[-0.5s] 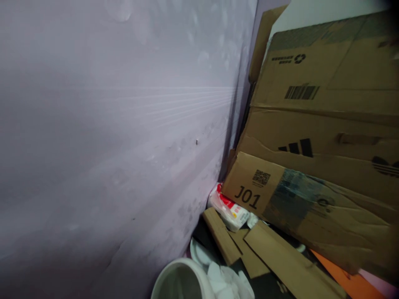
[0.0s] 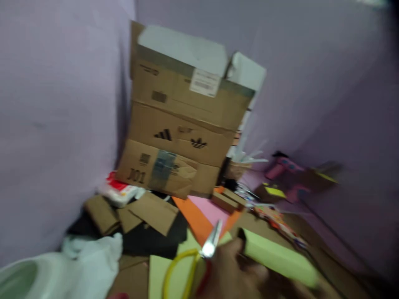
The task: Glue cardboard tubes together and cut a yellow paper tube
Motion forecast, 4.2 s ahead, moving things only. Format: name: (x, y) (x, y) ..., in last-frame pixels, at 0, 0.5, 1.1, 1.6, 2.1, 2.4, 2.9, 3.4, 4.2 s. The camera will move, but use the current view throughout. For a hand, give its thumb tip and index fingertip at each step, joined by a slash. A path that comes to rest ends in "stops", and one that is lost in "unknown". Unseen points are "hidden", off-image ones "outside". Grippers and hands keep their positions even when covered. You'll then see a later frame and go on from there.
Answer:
yellow paper tube: hidden (258, 250) (274, 255) (315, 222) (335, 230) stops
longer brown cardboard tube: (102, 215) (102, 215) (102, 215) hidden hidden hidden hidden (283, 276) (271, 271)
shorter brown cardboard tube: (224, 203) (224, 203) (224, 203) (224, 203) (224, 203) (224, 203) (257, 229) (329, 284) (298, 287)

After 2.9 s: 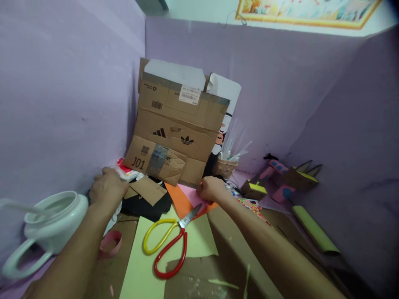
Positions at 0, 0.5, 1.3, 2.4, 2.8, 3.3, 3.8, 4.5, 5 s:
longer brown cardboard tube: hidden (224, 229) (227, 236) (232, 239) (229, 242) (232, 241) (232, 241) (230, 236) (228, 239)
shorter brown cardboard tube: (225, 207) (259, 239) (246, 250) (249, 251) (248, 255) (251, 252) (251, 252) (245, 251) (243, 255)
left hand: (126, 177)/(109, 174) (234, 244)/(226, 213) (237, 261)/(234, 241) (243, 264)/(234, 231) (236, 267)/(233, 240) (242, 262)/(236, 236) (242, 263)/(237, 237) (236, 256)/(235, 235) (231, 256)/(232, 239)
right hand: (202, 190)/(203, 188) (264, 252)/(260, 229) (247, 270)/(242, 243) (249, 269)/(243, 243) (247, 274)/(245, 255) (254, 270)/(245, 238) (253, 268)/(244, 242) (245, 270)/(240, 244) (240, 272)/(237, 248)

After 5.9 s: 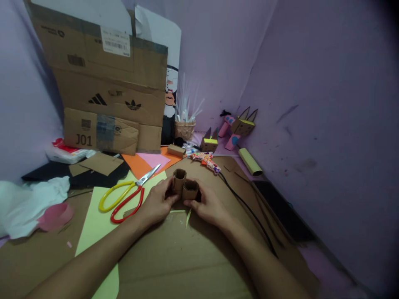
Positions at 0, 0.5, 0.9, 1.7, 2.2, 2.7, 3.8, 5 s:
shorter brown cardboard tube: (191, 191) (191, 190) (187, 194) (181, 194) (181, 195) (181, 194) (191, 192) (187, 195)
left hand: (177, 197)/(180, 185) (180, 194)/(180, 176) (189, 199)/(185, 180) (187, 200)/(184, 183) (187, 200)/(182, 184) (187, 199)/(180, 182) (180, 191)/(182, 174) (179, 200)/(180, 183)
right hand: (185, 202)/(183, 185) (182, 201)/(182, 185) (182, 203)/(178, 188) (180, 209)/(179, 175) (184, 209)/(179, 175) (182, 208)/(179, 177) (189, 195)/(184, 182) (181, 206)/(179, 181)

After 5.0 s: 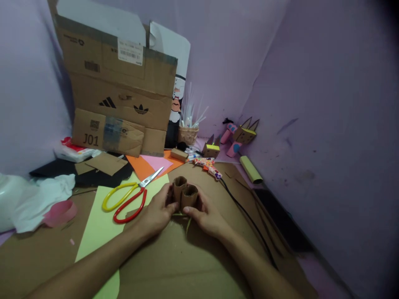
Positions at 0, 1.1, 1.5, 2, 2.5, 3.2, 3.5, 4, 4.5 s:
longer brown cardboard tube: (179, 191) (181, 182) (180, 180) (181, 184) (180, 183) (181, 182) (181, 185) (182, 191) (183, 190)
shorter brown cardboard tube: (190, 199) (192, 186) (191, 188) (190, 194) (189, 194) (187, 200) (189, 196) (196, 193) (195, 197)
left hand: (182, 203)/(183, 187) (180, 194)/(183, 178) (180, 193)/(180, 175) (189, 205)/(185, 181) (190, 207)/(185, 183) (189, 212)/(187, 185) (192, 207)/(186, 183) (186, 194)/(189, 184) (185, 192)/(186, 182)
right hand: (183, 210)/(182, 185) (187, 196)/(185, 182) (185, 196)/(185, 187) (182, 203)/(184, 194) (181, 204)/(183, 196) (189, 201)/(189, 191) (183, 206)/(186, 188) (196, 189)/(190, 186) (193, 193)/(189, 186)

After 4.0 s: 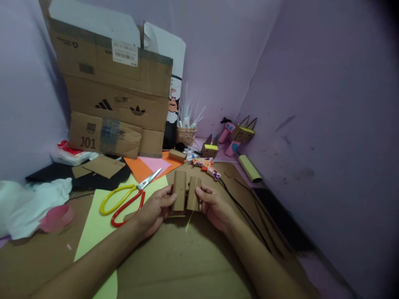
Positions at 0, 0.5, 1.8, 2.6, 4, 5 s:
longer brown cardboard tube: (180, 192) (181, 191) (178, 185) (173, 184) stops
shorter brown cardboard tube: (194, 194) (193, 198) (189, 190) (185, 190) (182, 194) (181, 197)
left hand: (184, 195)/(187, 185) (183, 194)/(184, 183) (179, 197)/(181, 182) (187, 196)/(179, 183) (180, 195)/(180, 190) (184, 193)/(183, 189)
right hand: (194, 190)/(188, 187) (191, 194)/(188, 187) (186, 198)/(183, 184) (185, 199)/(177, 188) (187, 145)/(189, 142) (219, 176)/(211, 175)

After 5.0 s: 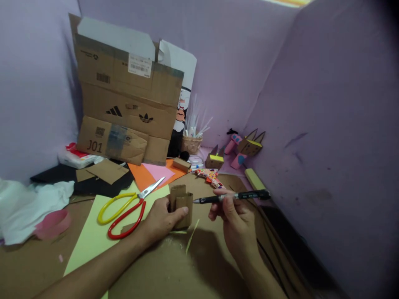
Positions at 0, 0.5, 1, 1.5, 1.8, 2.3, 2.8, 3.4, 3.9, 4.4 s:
longer brown cardboard tube: (177, 198) (183, 208) (189, 208) (175, 210) (160, 199) (165, 204) (167, 205) (179, 208) (189, 203) (189, 204)
shorter brown cardboard tube: (184, 211) (183, 234) (190, 225) (186, 213) (168, 196) (175, 203) (176, 203) (188, 209) (196, 208) (197, 209)
black pen: (232, 197) (203, 206) (211, 205) (214, 206) (212, 206) (202, 213) (203, 215) (208, 215) (221, 210) (219, 213)
left hand: (187, 207)/(186, 202) (185, 231)/(197, 213) (194, 236)/(197, 216) (190, 215)/(189, 211) (166, 197)/(169, 188) (175, 202)/(178, 198) (179, 202)/(180, 200) (190, 217)/(190, 200) (192, 229)/(196, 200) (190, 225)/(191, 200)
right hand: (226, 193)/(218, 189) (192, 235)/(191, 200) (187, 223)/(196, 199) (197, 203)/(199, 198) (198, 200)/(200, 200) (178, 222)/(189, 204) (178, 224)/(191, 206) (186, 211)/(187, 203) (198, 201)/(200, 201) (197, 202)/(198, 200)

